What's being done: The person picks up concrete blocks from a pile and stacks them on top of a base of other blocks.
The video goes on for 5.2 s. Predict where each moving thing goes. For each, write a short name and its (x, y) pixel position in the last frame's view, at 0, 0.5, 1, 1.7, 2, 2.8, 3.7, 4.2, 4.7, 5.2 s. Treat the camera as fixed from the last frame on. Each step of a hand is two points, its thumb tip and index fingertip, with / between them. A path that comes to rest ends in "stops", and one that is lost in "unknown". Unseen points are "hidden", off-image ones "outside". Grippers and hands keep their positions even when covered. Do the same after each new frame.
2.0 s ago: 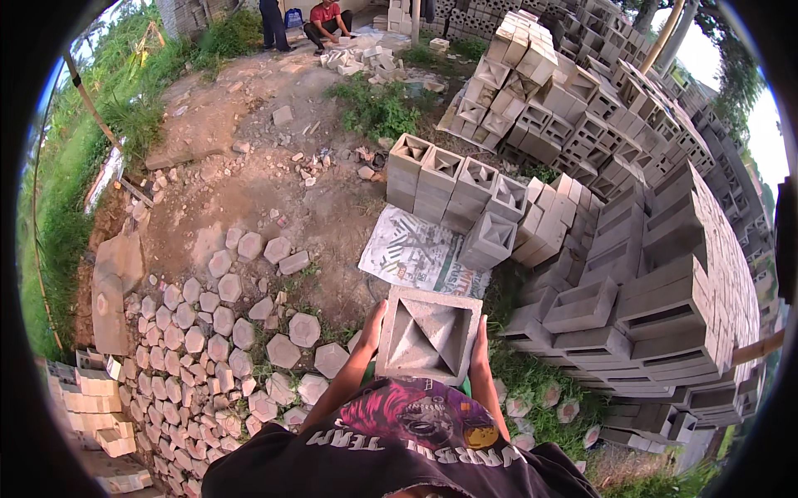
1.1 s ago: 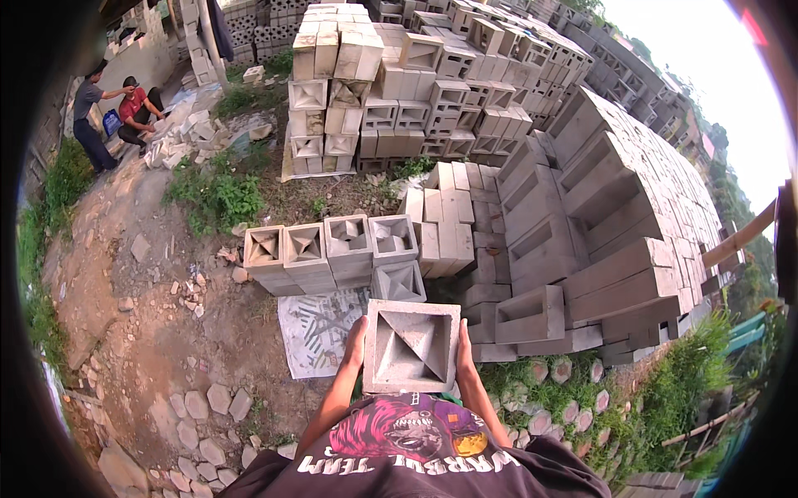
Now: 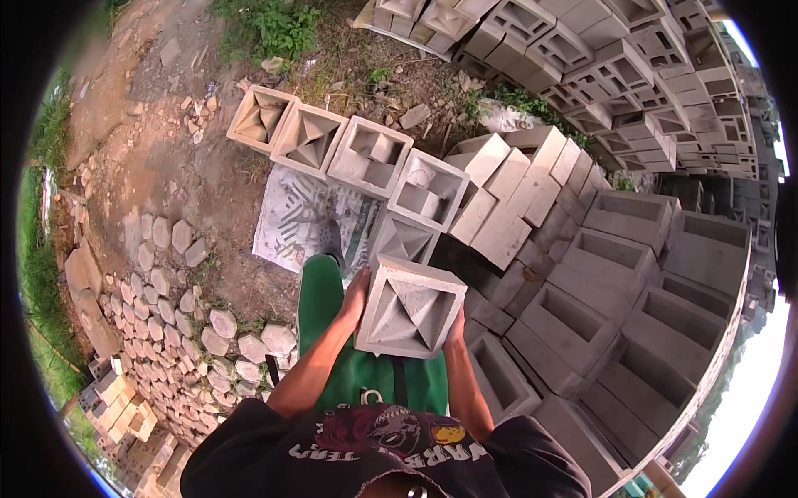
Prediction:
square concrete block with diamond pattern: (410, 310) (410, 257) (409, 253) (408, 257) (409, 261) hidden (393, 262) hidden hidden hidden
left hand: (365, 273)/(378, 272) (376, 239)/(373, 234) (379, 230)/(384, 228) (380, 233)/(386, 236) (377, 241)/(382, 256) unknown
right hand: (463, 293)/(442, 282) (452, 258)/(437, 252) (450, 253)/(435, 243) (445, 248)/(430, 242) unknown

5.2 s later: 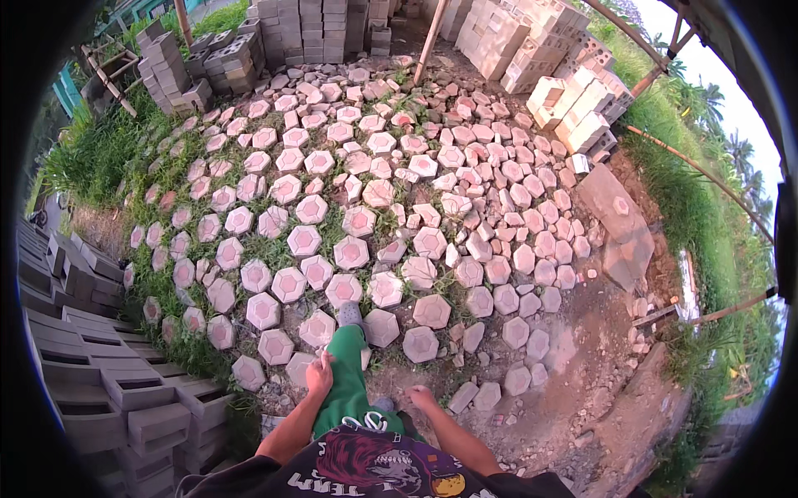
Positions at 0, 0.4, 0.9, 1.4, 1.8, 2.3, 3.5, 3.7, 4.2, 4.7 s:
left hand: (325, 353)/(331, 358) (313, 263)/(321, 270) (291, 189)/(285, 193) (266, 239)/(268, 251) (222, 128)/(225, 136) (243, 74)/(245, 75) (276, 25)/(279, 29) (278, 14)/(280, 20) (271, 2)/(266, 13) (267, 2)/(265, 13)
right hand: (405, 390)/(406, 391) (416, 290)/(417, 293) (405, 228)/(410, 232) (352, 122)/(353, 127) (337, 121)/(339, 126) (319, 94)/(319, 99) (299, 4)/(300, 5) outside (277, 2)/(282, 3) outside/(274, 1)

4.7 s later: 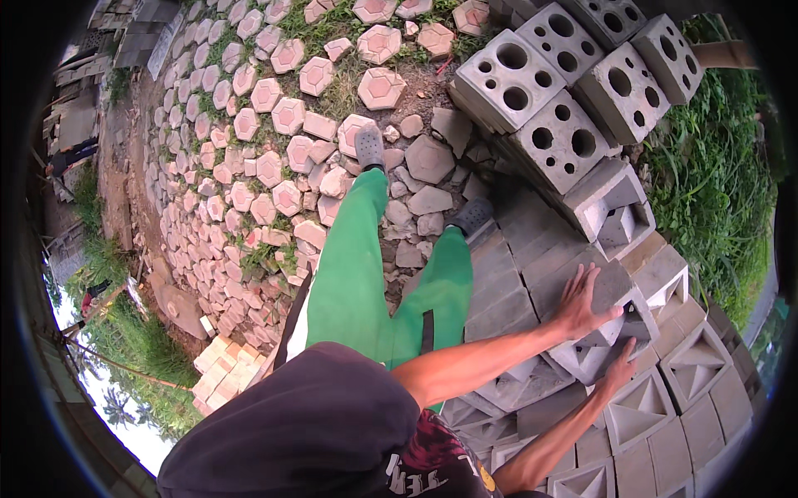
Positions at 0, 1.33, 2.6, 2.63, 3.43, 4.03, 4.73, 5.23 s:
square concrete block with pinwheel pattern: (603, 327) (240, 136) (151, 51) (149, 54) (131, 66) (130, 39) (122, 46) (142, 46)
left hand: (616, 312)/(593, 266) (176, 179)/(192, 161) (109, 88)/(123, 71) (109, 89)/(122, 73) (102, 87)/(112, 74) (100, 63)/(110, 53) (100, 69)/(108, 60) (121, 64)/(129, 60)
right hand: (632, 339)/(631, 339) (188, 94)/(194, 112) (145, 25)/(149, 35) (142, 28)/(146, 37) (115, 48)/(121, 55) (121, 22)/(123, 29) (112, 34)/(113, 39) (126, 36)/(127, 42)

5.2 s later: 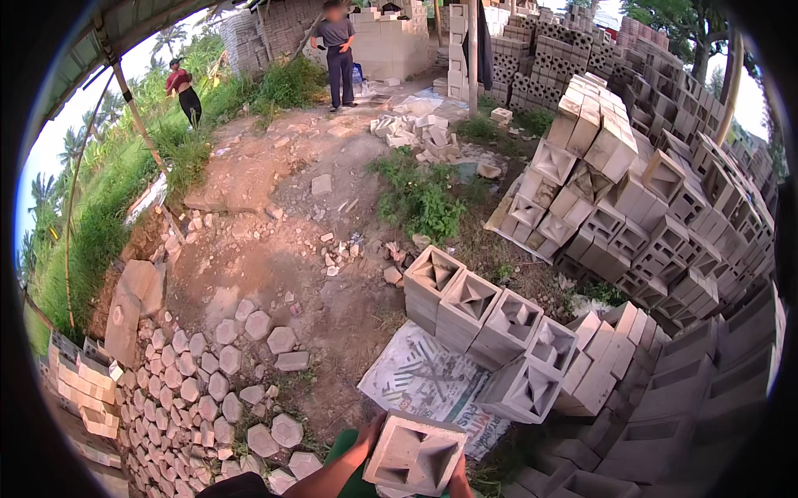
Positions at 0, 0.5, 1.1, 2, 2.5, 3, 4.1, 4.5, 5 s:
square concrete block with pinwheel pattern: (415, 456) (430, 420) (442, 406) (446, 400) (466, 383) (465, 383) (472, 378) stops
left hand: (380, 413)/(390, 422) (416, 393)/(421, 404) (429, 383)/(432, 392) (427, 403)/(426, 394) (448, 386)/(447, 377) (456, 375)/(457, 369) (465, 372)/(461, 364) (463, 377)/(457, 371) (427, 448)/(422, 447)
right hand: (459, 435)/(440, 430) (460, 421)/(452, 418) (471, 409)/(462, 406) (452, 416)/(456, 416) (468, 400)/(470, 402) (468, 400)/(469, 398) (477, 398)/(475, 397) (472, 399)/(469, 403) (435, 442)/(433, 446)

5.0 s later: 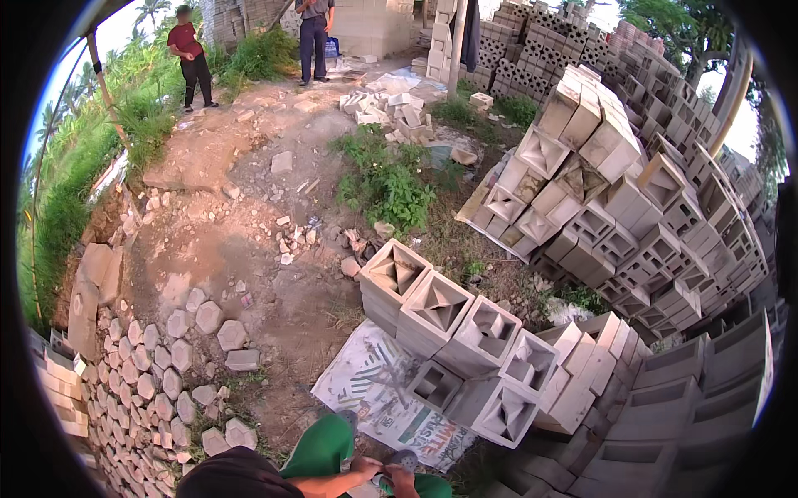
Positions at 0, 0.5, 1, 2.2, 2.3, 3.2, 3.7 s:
left hand: (386, 468)/(382, 466) (299, 428)/(289, 441) outside unknown
right hand: (395, 462)/(394, 466) (393, 453)/(401, 459) outside outside outside unknown

